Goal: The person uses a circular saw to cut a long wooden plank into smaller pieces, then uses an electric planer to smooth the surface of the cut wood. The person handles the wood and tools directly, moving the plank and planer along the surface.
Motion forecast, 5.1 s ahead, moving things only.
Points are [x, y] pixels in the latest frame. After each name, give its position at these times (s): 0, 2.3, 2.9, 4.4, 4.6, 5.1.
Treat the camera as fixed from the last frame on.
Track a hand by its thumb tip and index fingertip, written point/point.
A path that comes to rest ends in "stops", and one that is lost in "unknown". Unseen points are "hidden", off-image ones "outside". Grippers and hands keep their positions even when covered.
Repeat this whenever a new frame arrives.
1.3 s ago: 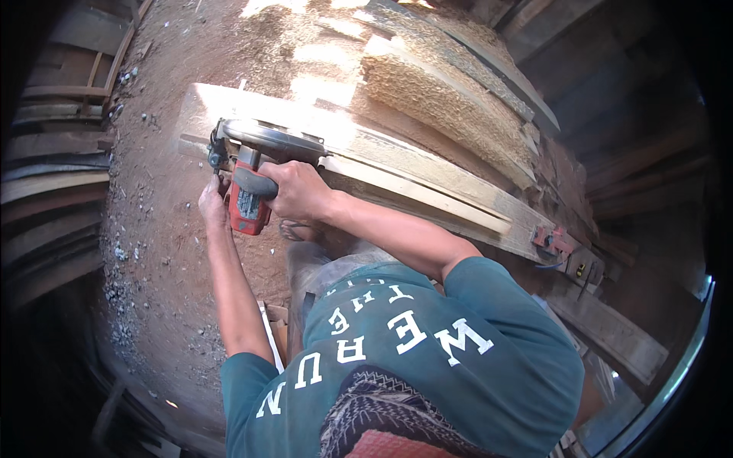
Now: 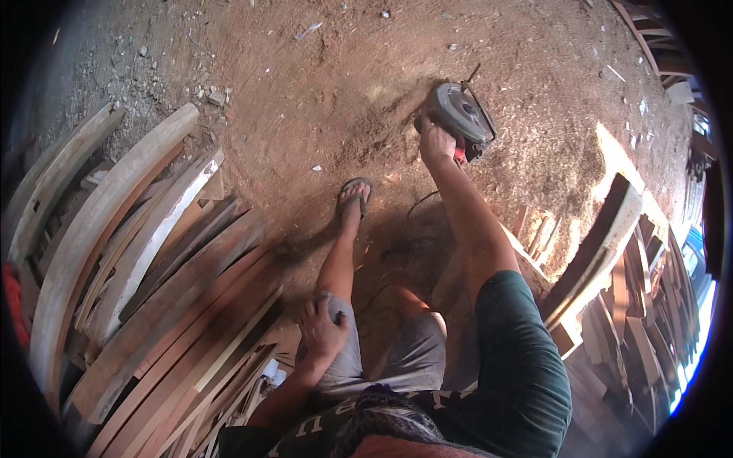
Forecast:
red circular saw: [460, 118] [399, 143] stops
pale wide wooden plank: [490, 373] [490, 373] [490, 373] [464, 353] [467, 357] [463, 348]
thin wood strip with a grey face: [493, 373] [493, 373] [493, 373] [493, 373] [493, 373] [475, 344]
left hand: [342, 316]/[325, 296] [370, 327]/[363, 304] [324, 342]/[317, 328] [493, 351]/[487, 325] [493, 359]/[486, 338] [492, 360]/[486, 336]

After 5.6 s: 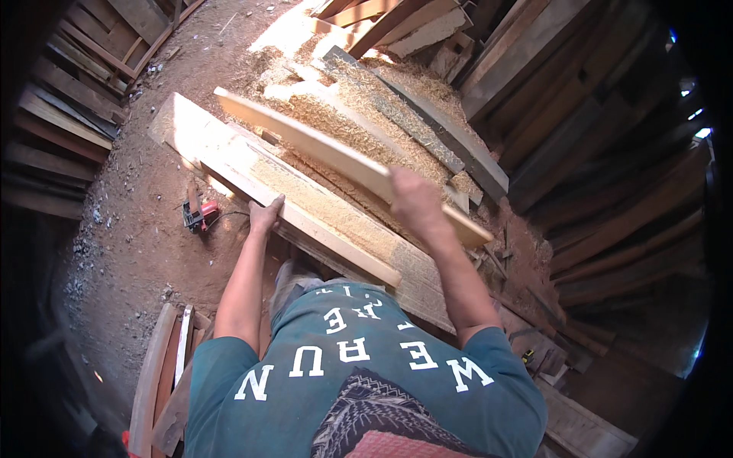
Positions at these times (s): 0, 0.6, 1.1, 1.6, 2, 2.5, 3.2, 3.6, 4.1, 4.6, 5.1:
pale wide wooden plank: [292, 215] [293, 218] [303, 197] [306, 207] [313, 203] [313, 212] [288, 206] stops
thin wood strip with a grey face: [355, 163] [412, 99] stops
electric planer with blue knob: [479, 310] [479, 310] [479, 310] [479, 310] [479, 310] [474, 312] [415, 281] [313, 221] [214, 148] [350, 240] [386, 260]
left hand: [283, 195]/[261, 199] [305, 232]/[292, 233] [300, 224]/[281, 212] [288, 350]/[287, 350] [305, 328]/[297, 320] [400, 290]/[388, 262] [330, 349]/[319, 347] [321, 340]/[315, 338] [277, 282]/[269, 276] [331, 236]/[324, 225] [365, 259]/[360, 250]
right hand: [400, 183]/[394, 181] [374, 284]/[372, 246] [371, 278]/[367, 241] [378, 278]/[385, 253] [463, 293]/[480, 272] [487, 323]/[487, 313] [424, 292]/[426, 284] [326, 230]/[328, 226] [203, 152]/[212, 152] [363, 250]/[355, 245] [396, 271]/[390, 260]

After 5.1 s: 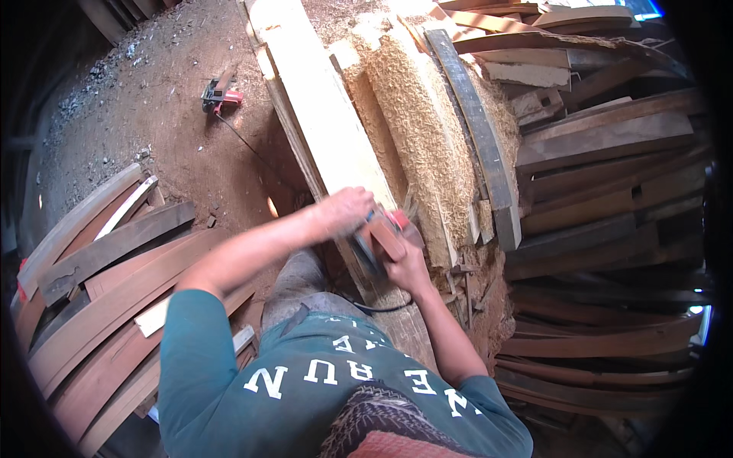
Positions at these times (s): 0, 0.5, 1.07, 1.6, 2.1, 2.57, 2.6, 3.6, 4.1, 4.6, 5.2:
pale wide wooden plank: [326, 120] [326, 120] [326, 120] [326, 120] [326, 131] [324, 161] [328, 164] [323, 143] [328, 147] [326, 162] [329, 144]
electric planer with blue knob: [381, 235] [294, 52] [314, 124] [350, 206] [279, 41] [306, 88] [314, 103] [304, 68] [301, 54] [379, 269] [441, 296]
left hand: [360, 221]/[361, 209] [257, 205]/[252, 192] [288, 268]/[281, 262] [355, 291]/[353, 292] [383, 274]/[382, 286] [363, 275]/[364, 280] [359, 276]/[360, 280] [362, 274]/[347, 268] [354, 277]/[340, 260] [343, 280]/[325, 245] [371, 292]/[320, 235]
right hand: [384, 253]/[385, 238] [295, 41]/[295, 34] [319, 128]/[318, 118] [359, 223]/[361, 218] [277, 23]/[280, 34] [310, 75]/[311, 83] [317, 92]/[317, 96] [311, 64]/[306, 58] [300, 43]/[299, 46] [384, 286]/[384, 276] [435, 311]/[439, 300]

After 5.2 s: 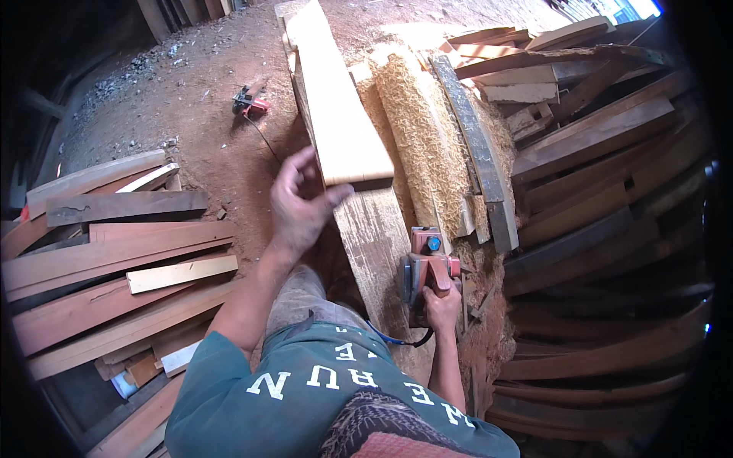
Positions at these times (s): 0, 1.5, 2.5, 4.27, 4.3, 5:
pale wide wooden plank: [334, 103] [350, 144] [322, 90] stops
electric planer with blue knob: [431, 269] [423, 268] [345, 165] [328, 80] [331, 86] [362, 191]
left hand: [352, 194]/[317, 151] [347, 247]/[319, 200] [331, 149]/[331, 134] [281, 187]/[280, 181] [284, 183]/[283, 176] [321, 196]/[321, 178]
right hand: [425, 289]/[430, 278] [416, 285]/[423, 274] [345, 177]/[347, 174] [334, 63]/[337, 66] [336, 78]/[337, 76] [369, 211]/[371, 203]

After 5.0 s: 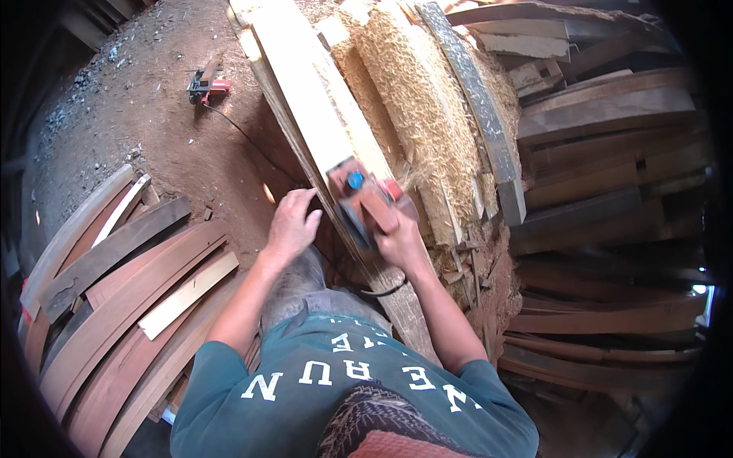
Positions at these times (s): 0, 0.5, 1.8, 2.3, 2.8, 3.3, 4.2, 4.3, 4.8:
pale wide wooden plank: [315, 114] [315, 114] [315, 114] [288, 97] [303, 135] [321, 149] [337, 162] [339, 172] [331, 155]
electric planer with blue knob: [366, 203] [277, 29] [336, 166] [270, 27] [296, 65] [389, 282] [437, 286] [435, 286] [443, 280]
left hand: [319, 215]/[315, 192] [259, 248]/[253, 241] [373, 280]/[376, 287] [388, 262]/[391, 275] [346, 273]/[350, 275] [336, 229]/[326, 221] [367, 235]/[331, 212] [369, 248]/[334, 218] [369, 235]/[339, 211]
right hand: [378, 227]/[378, 215] [277, 10]/[273, 11] [349, 185]/[348, 174] [270, 12]/[271, 16] [295, 58]/[293, 52] [396, 304]/[397, 292] [435, 307]/[439, 293] [434, 308]/[438, 292] [440, 303]/[444, 288]

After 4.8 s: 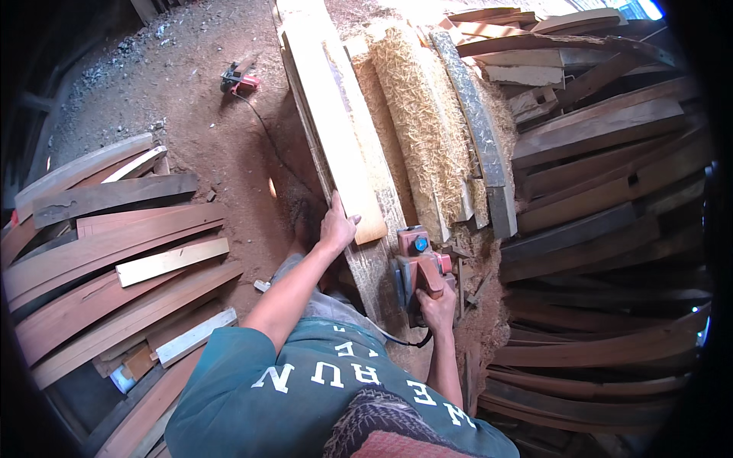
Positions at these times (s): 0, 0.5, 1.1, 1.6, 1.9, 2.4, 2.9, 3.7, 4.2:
pale wide wooden plank: [332, 132] [338, 121] [341, 111] [353, 115] [341, 96] [336, 126] [331, 123] [298, 86] [269, 52]
electric planer with blue knob: [423, 267] [398, 233] [312, 58] [300, 40] [292, 33] [305, 59] [363, 210] [433, 261] [430, 263]
left hand: [356, 216]/[332, 190] [309, 203]/[304, 187] [338, 228]/[360, 210] [343, 228]/[368, 217] [336, 225]/[362, 215] [327, 230]/[354, 208] [321, 258]/[333, 242] [289, 178]/[300, 124] [246, 104]/[264, 56]
right hand: [418, 291]/[424, 277] [396, 257]/[401, 246] [319, 63]/[312, 47] [313, 37]/[307, 24] [303, 23]/[301, 18] [303, 42]/[301, 43] [369, 236]/[371, 221] [427, 285]/[433, 275] [424, 284]/[430, 273]

